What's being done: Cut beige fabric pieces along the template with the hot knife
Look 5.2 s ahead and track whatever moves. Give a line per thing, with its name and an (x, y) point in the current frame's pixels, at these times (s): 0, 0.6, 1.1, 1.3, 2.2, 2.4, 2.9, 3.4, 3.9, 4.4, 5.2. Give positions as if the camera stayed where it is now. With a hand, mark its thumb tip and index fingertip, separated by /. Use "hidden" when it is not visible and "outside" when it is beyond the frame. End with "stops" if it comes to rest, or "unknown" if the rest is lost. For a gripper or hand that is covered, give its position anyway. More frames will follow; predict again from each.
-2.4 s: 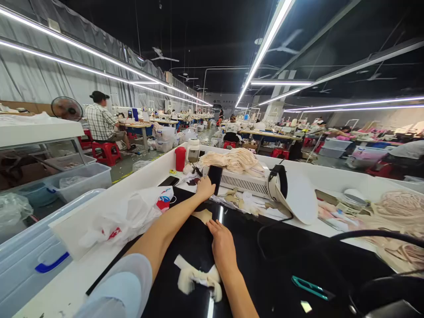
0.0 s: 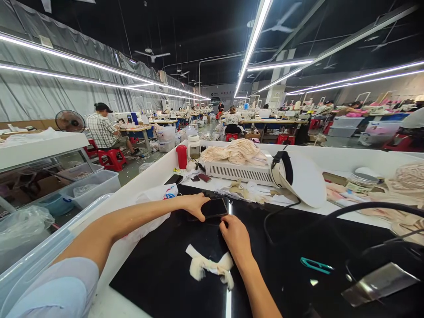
black smartphone: (213, 208) (211, 209) (212, 211) (213, 211) (204, 213) stops
bundle of beige and white fabric pieces: (211, 266) (211, 266) (211, 266) (211, 266) (225, 235) (226, 231) (212, 234) (217, 230) (221, 232) (223, 234) (223, 240)
left hand: (203, 222)/(211, 204) (203, 223)/(211, 203) (203, 223)/(213, 203) (205, 224)/(214, 203) (209, 223)/(213, 214) (222, 226)/(226, 236) (220, 234)/(222, 238) (216, 243)/(223, 239) (217, 247)/(221, 249) (218, 248)/(226, 246) (218, 257)/(229, 240)
right hand: (225, 221)/(218, 223) (230, 220)/(223, 220) (232, 219)/(229, 221) (231, 219)/(227, 218) (221, 240)/(219, 238) (222, 230)/(219, 229) (219, 245)/(217, 236) (223, 243)/(221, 235) (219, 246)/(218, 242) (220, 243)/(221, 245) (227, 236)/(228, 240)

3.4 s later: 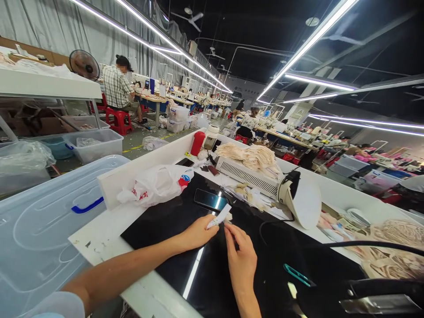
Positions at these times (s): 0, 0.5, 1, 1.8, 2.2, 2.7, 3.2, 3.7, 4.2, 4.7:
bundle of beige and white fabric pieces: (219, 218) (222, 221) (224, 223) (222, 227) (220, 231) (222, 239) (225, 223) (221, 220) (225, 240) (226, 220)
white rubber band: hidden hidden hidden hidden hidden hidden hidden hidden (232, 230) (223, 233)
left hand: (217, 229)/(223, 227) (217, 232)/(220, 235) (218, 233)/(225, 234) (217, 240)/(229, 230) (217, 243)/(232, 233) (214, 244)/(229, 242) (218, 224)/(208, 227) (217, 219)/(208, 223) (224, 248)/(227, 242) (218, 220)/(206, 226)
right hand: (226, 231)/(223, 224) (222, 232)/(218, 228) (225, 230)/(221, 231) (230, 226)/(227, 230) (232, 228)/(230, 232) (233, 232)/(233, 238) (233, 231)/(233, 237) (219, 228)/(217, 232) (237, 228)/(234, 230) (228, 229)/(227, 236)

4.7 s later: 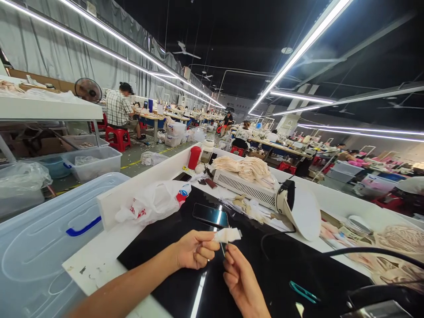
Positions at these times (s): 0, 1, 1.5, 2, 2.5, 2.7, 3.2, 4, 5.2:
bundle of beige and white fabric pieces: (227, 235) (223, 240) (226, 245) (225, 245) (221, 244) (226, 242) (228, 243) (233, 250) (234, 252)
white rubber band: (223, 249) (237, 241) (215, 200) (206, 194) stops
left hand: (217, 235)/(206, 243) (219, 245)/(220, 240) (221, 252)/(223, 244) (222, 251)/(222, 244) (224, 250)/(224, 244) (226, 250)/(229, 240) (230, 259)/(224, 229) (210, 224)/(212, 207) (215, 223)/(210, 211)
right hand: (228, 245)/(228, 253) (242, 233)/(243, 234) (218, 191)/(219, 194) (217, 200)/(219, 199) (221, 227)/(220, 223) (226, 235)/(229, 229) (224, 240)/(217, 240) (238, 239)/(234, 242) (238, 239)/(234, 242)

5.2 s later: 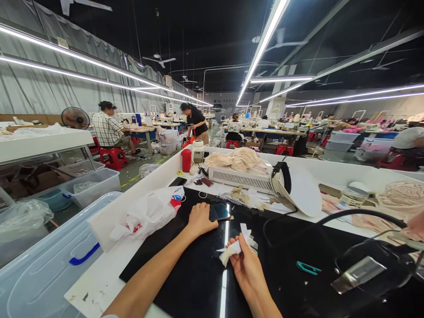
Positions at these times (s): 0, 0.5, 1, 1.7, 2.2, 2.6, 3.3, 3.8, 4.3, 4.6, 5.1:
bundle of beige and white fabric pieces: (237, 246) (237, 248) (238, 243) (227, 241) (223, 241) (221, 237) (221, 233) (217, 232) (220, 235) stops
left hand: (216, 221)/(210, 210) (215, 222)/(209, 202) (238, 263)/(233, 244) (228, 244)/(229, 243) (226, 238)/(225, 243) (223, 234)/(223, 242) (221, 232)/(223, 240) (226, 242)/(223, 234) (222, 231)/(222, 233) (220, 230)/(220, 234) (222, 237)/(220, 233)
right hand: (238, 233)/(236, 236) (237, 233)/(236, 237) (233, 234)/(229, 234) (229, 234)/(222, 236) (225, 235)/(219, 233) (217, 243)/(221, 229) (218, 244)/(219, 240) (220, 244)/(219, 247) (221, 242)/(221, 244) (220, 241)/(221, 243) (218, 243)/(218, 245)

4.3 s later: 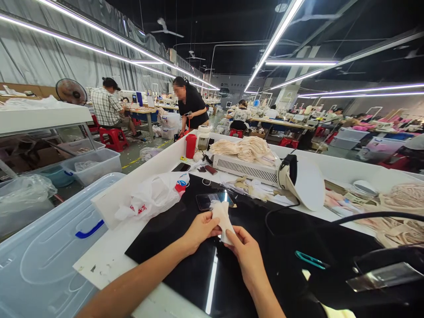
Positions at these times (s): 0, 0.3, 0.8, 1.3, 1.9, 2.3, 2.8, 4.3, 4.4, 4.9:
bundle of beige and white fabric pieces: (223, 222) (222, 221) (222, 222) (223, 223) (221, 221) (221, 225) (224, 233) stops
left hand: (227, 218)/(225, 220) (224, 217)/(223, 220) (226, 224)/(223, 220) (222, 229)/(222, 219) (221, 224)/(216, 223) (219, 226)/(218, 224) (220, 230)/(219, 229) (228, 221)/(223, 226) (227, 221)/(223, 224) (225, 222)/(222, 223)
right hand: (225, 228)/(223, 230) (225, 228)/(224, 229) (222, 229)/(220, 231) (220, 229)/(221, 231) (219, 233)/(222, 221) (225, 229)/(223, 220) (235, 224)/(234, 221) (228, 230)/(228, 235) (229, 229)/(228, 231) (227, 229)/(225, 226)

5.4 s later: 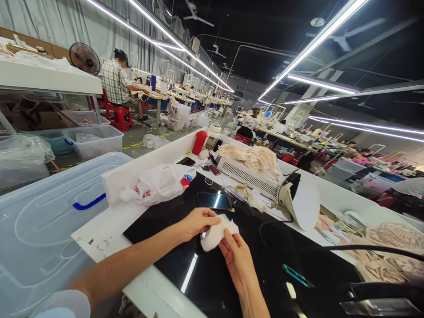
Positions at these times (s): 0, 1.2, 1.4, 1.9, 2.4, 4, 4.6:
black smartphone: (214, 201) (214, 201) (214, 201) (214, 201) (214, 201) (223, 200) (226, 199)
bundle of beige and white fabric pieces: (218, 232) outside outside outside outside outside outside
left hand: (225, 221)/(217, 220) (236, 266)/(231, 268) (232, 259)/(230, 262) (230, 256)/(228, 260) (231, 256)/(227, 259) (215, 206)/(217, 191) (217, 203)/(216, 188)
right hand: (227, 229)/(224, 223) outside outside outside outside outside outside

